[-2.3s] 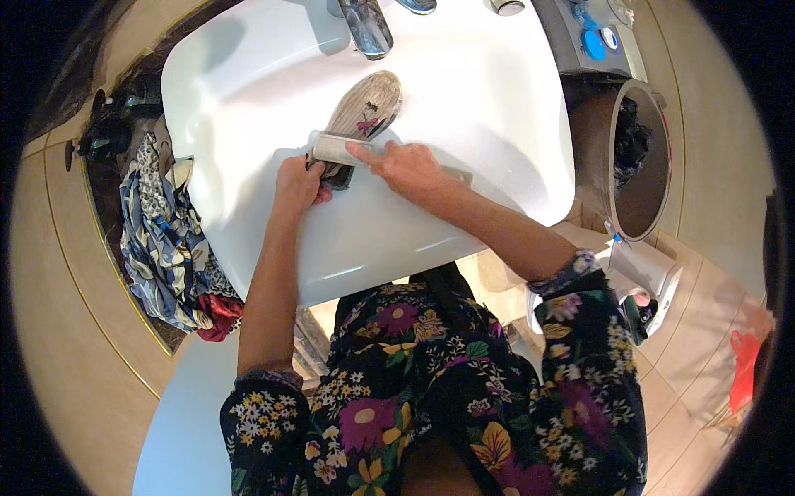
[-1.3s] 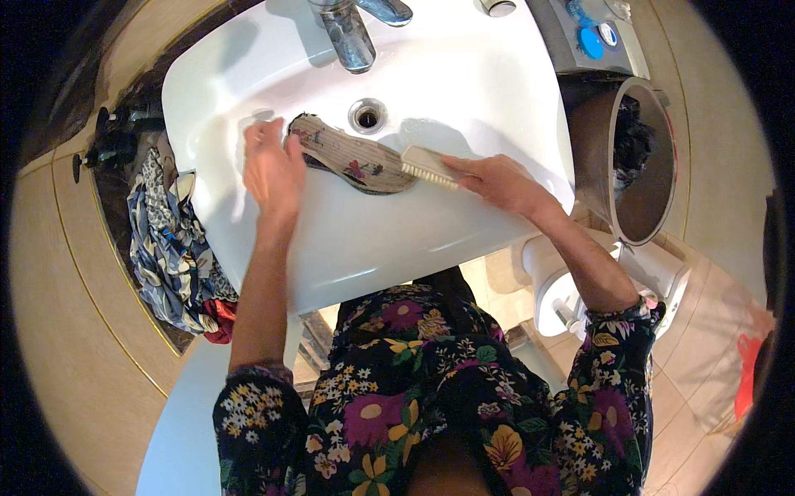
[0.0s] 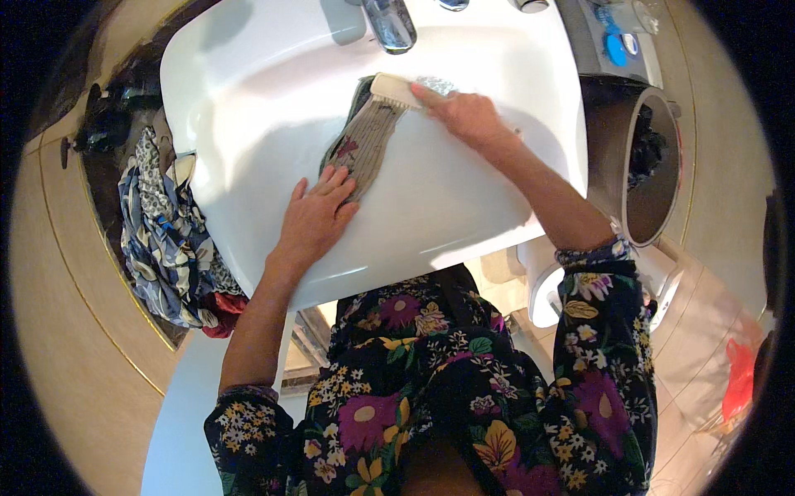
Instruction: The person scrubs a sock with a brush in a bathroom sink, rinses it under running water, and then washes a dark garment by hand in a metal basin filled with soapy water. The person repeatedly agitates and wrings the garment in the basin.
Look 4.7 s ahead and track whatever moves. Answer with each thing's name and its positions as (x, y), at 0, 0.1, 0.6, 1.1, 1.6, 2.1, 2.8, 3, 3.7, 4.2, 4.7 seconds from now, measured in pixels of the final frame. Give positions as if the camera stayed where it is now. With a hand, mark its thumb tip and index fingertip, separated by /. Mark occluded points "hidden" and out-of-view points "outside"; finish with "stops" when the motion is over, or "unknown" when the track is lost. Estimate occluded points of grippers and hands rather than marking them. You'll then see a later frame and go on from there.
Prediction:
long-handled cream scrub brush: (442, 108) (424, 134) (403, 146) (450, 105) (458, 100) (405, 174) (436, 120) (444, 131) (474, 138) (377, 157) (456, 102)
beige embroidered insole: (364, 139) (365, 141) (363, 137) (358, 149) (360, 151) (362, 146) (354, 149) (359, 150) (363, 122) (318, 131) (318, 131)
dark plaid insole: (353, 118) (354, 117) (355, 109) (353, 113) (354, 113) (351, 117) (354, 113) (354, 113) (354, 113) (350, 145) (366, 142)
left hand: (350, 209)/(348, 184) (352, 206)/(350, 182) (349, 210)/(347, 182) (341, 218)/(333, 192) (341, 217)/(333, 191) (342, 219)/(335, 192) (335, 202)/(328, 182) (334, 166)/(323, 155) (311, 134)/(306, 130) (337, 208)/(317, 176) (347, 208)/(330, 182)
right hand: (434, 115)/(416, 85) (421, 141)/(395, 114) (411, 148)/(376, 129) (448, 117)/(425, 84) (456, 112)/(432, 82) (410, 175)/(381, 153) (434, 123)/(420, 96) (437, 136)/(425, 107) (468, 142)/(458, 117) (365, 163)/(350, 133) (461, 112)/(437, 80)

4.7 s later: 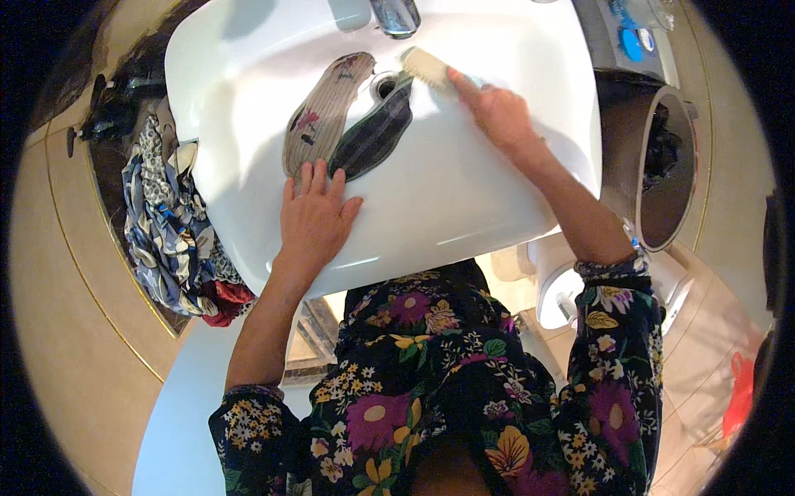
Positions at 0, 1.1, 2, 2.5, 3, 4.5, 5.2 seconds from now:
long-handled cream scrub brush: (470, 94) (465, 94) (388, 140) (473, 137) (505, 153) (433, 127) (405, 143)
beige embroidered insole: (322, 114) (322, 114) (322, 114) (367, 118) (390, 147) (396, 146) (406, 138)
dark plaid insole: (375, 131) (365, 141) (359, 140) (394, 134) (409, 138) (354, 114) (369, 112)
left hand: (353, 198)/(337, 171) (340, 212)/(321, 192) (334, 208)/(323, 190) (385, 202)/(374, 187) (357, 128)/(391, 109) (344, 183)/(338, 154) (346, 182)/(340, 156)
right hand: (475, 105)/(450, 70) (451, 116)/(423, 89) (393, 140)/(372, 115) (465, 140)/(451, 110) (503, 163)/(492, 128) (425, 136)/(406, 106) (425, 139)/(395, 113)

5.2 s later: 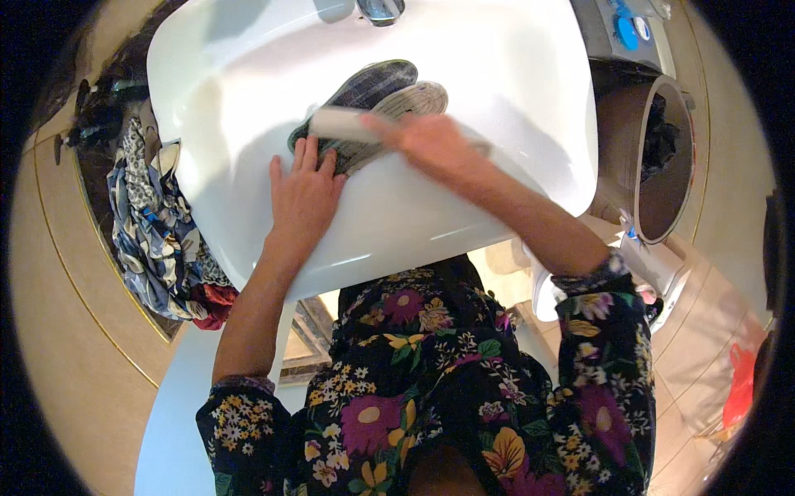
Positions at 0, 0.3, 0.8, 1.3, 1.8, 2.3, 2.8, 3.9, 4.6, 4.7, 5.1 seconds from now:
long-handled cream scrub brush: (395, 134) (478, 83) (418, 141) (456, 127) (500, 97) (483, 97) (422, 112) (443, 107) (521, 15) outside outside
beige embroidered insole: (389, 122) (378, 129) (378, 129) (378, 129) (378, 129) (378, 129) (378, 129) (377, 146) (399, 121) stops
dark plaid insole: (353, 102) (342, 105) (342, 105) (342, 105) (342, 105) (342, 105) (342, 105) (353, 103) (367, 87) stops
left hand: (335, 178)/(328, 151) (335, 176)/(325, 151) (337, 175)/(327, 150) (327, 171)/(325, 150) (319, 169)/(320, 155) (318, 173)/(320, 157) (320, 177)/(321, 159) (350, 130)/(341, 118) (379, 151)/(359, 108) (378, 152)/(361, 109) (368, 168)/(353, 123)
right hand: (416, 129)/(382, 103) (462, 96)/(441, 64) (430, 131)/(402, 105) (458, 132)/(430, 107) (487, 109)/(467, 75) (470, 115)/(453, 85) (424, 120)/(408, 95) (426, 95)/(417, 106) (513, 19)/(509, 27) outside/(503, 8) outside

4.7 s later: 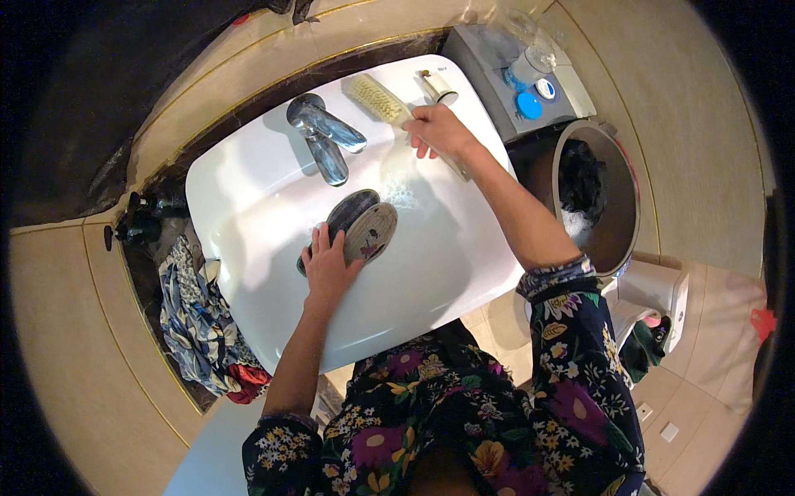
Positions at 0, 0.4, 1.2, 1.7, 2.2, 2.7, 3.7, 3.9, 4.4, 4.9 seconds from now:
long-handled cream scrub brush: (410, 123) (386, 91) (390, 97) stops
beige embroidered insole: (368, 236) (368, 236) (362, 243) (362, 244) (344, 238) (373, 241) (375, 229) (355, 250) (369, 249) (356, 241)
dark plaid insole: (343, 216) (343, 216) (340, 222) (341, 220) (329, 222) (357, 229) (358, 218) (341, 236) (346, 219) (349, 215)
left hand: (358, 263)/(340, 234) (353, 276)/(336, 245) (345, 275)/(328, 256) (332, 257)/(327, 254) (316, 268)/(314, 249) (366, 283)/(354, 259) (349, 254)/(351, 255) (330, 229)/(367, 235) (374, 224)/(371, 219) (356, 218)/(369, 211)
right hand: (408, 125)/(410, 136) (381, 97)/(393, 91) (388, 218)/(392, 204) (387, 217)/(393, 211) (368, 202)/(372, 190) (385, 209)/(381, 202) (390, 203)/(396, 194) (356, 242)/(354, 234) (346, 224)/(357, 226) (345, 223)/(359, 226)

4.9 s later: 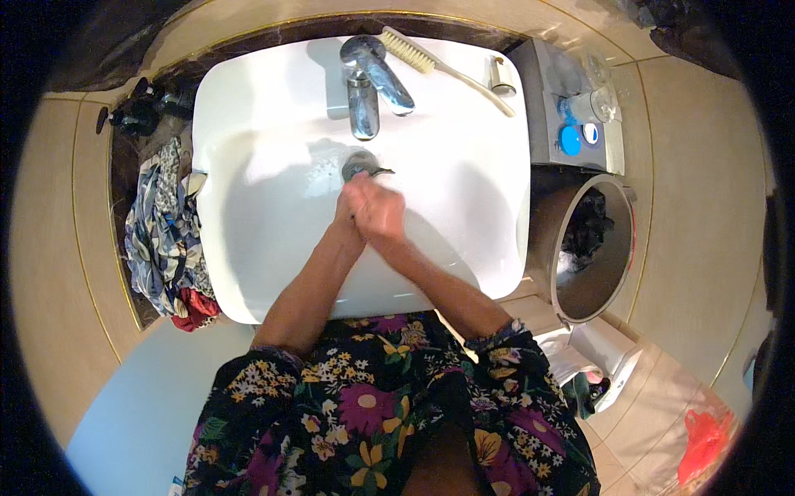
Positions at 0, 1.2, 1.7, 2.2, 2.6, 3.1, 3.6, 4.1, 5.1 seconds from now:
beige embroidered insole: (358, 198) (385, 210) (395, 200) (389, 208) (393, 193) (370, 192) (388, 204) (353, 192) (353, 202)
dark plaid insole: (361, 170) (385, 180) (381, 177) (387, 184) (383, 173) (374, 176) (386, 179) (362, 164) (349, 178)
left hand: (367, 176)/(382, 174) (392, 177)/(395, 176) (357, 155)/(386, 162) (384, 170)/(391, 172) (374, 152)/(392, 154) (363, 163)/(376, 184) (374, 170)/(391, 175) (348, 167)/(366, 175) (350, 165)/(360, 165)
right hand: (355, 177)/(367, 185) (374, 159)/(387, 172) (413, 162)/(410, 175) (384, 158)/(393, 169) (407, 144)/(414, 159) (340, 201)/(356, 195) (392, 157)/(401, 168) (319, 214)/(337, 211) (347, 199)/(353, 184)

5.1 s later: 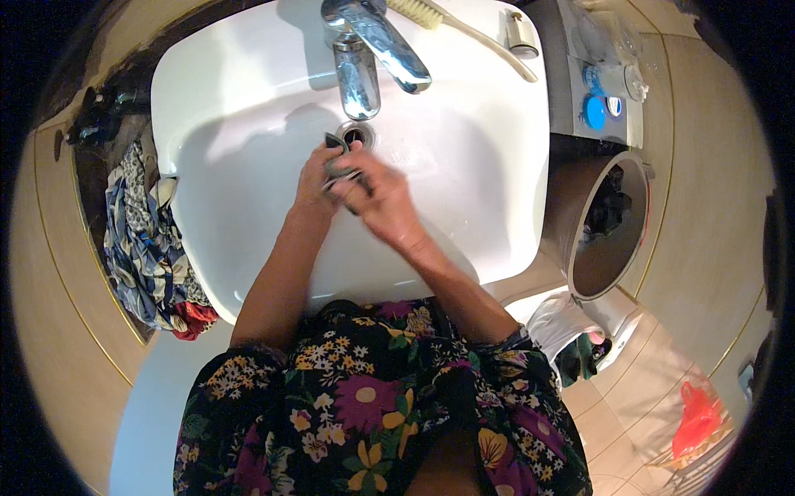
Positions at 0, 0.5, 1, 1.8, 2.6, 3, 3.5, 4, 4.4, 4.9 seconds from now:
beige embroidered insole: (344, 182) (360, 202) (393, 194) (543, 217) (509, 204) (510, 203) (533, 216) (561, 233) (587, 250) (617, 208)
dark plaid insole: (337, 155) (356, 167) (381, 168) (550, 202) hidden hidden hidden hidden (589, 223) (624, 188)
left hand: (336, 137)/(348, 134) (361, 162)/(366, 158) (358, 154)/(382, 162) (577, 199)/(598, 186) (570, 186)/(581, 179) (569, 190)/(579, 181) (572, 193)/(581, 185) (573, 192)/(582, 184) (597, 223)/(602, 208) (611, 214)/(607, 205)
right hand: (338, 184)/(343, 166) (353, 143)/(364, 152) (420, 160)/(418, 171) (554, 233)/(559, 214) (530, 227)/(523, 218) (528, 224)/(522, 215) (500, 216)/(498, 208) (527, 220)/(519, 212) (585, 242)/(584, 226) (626, 234)/(589, 235)

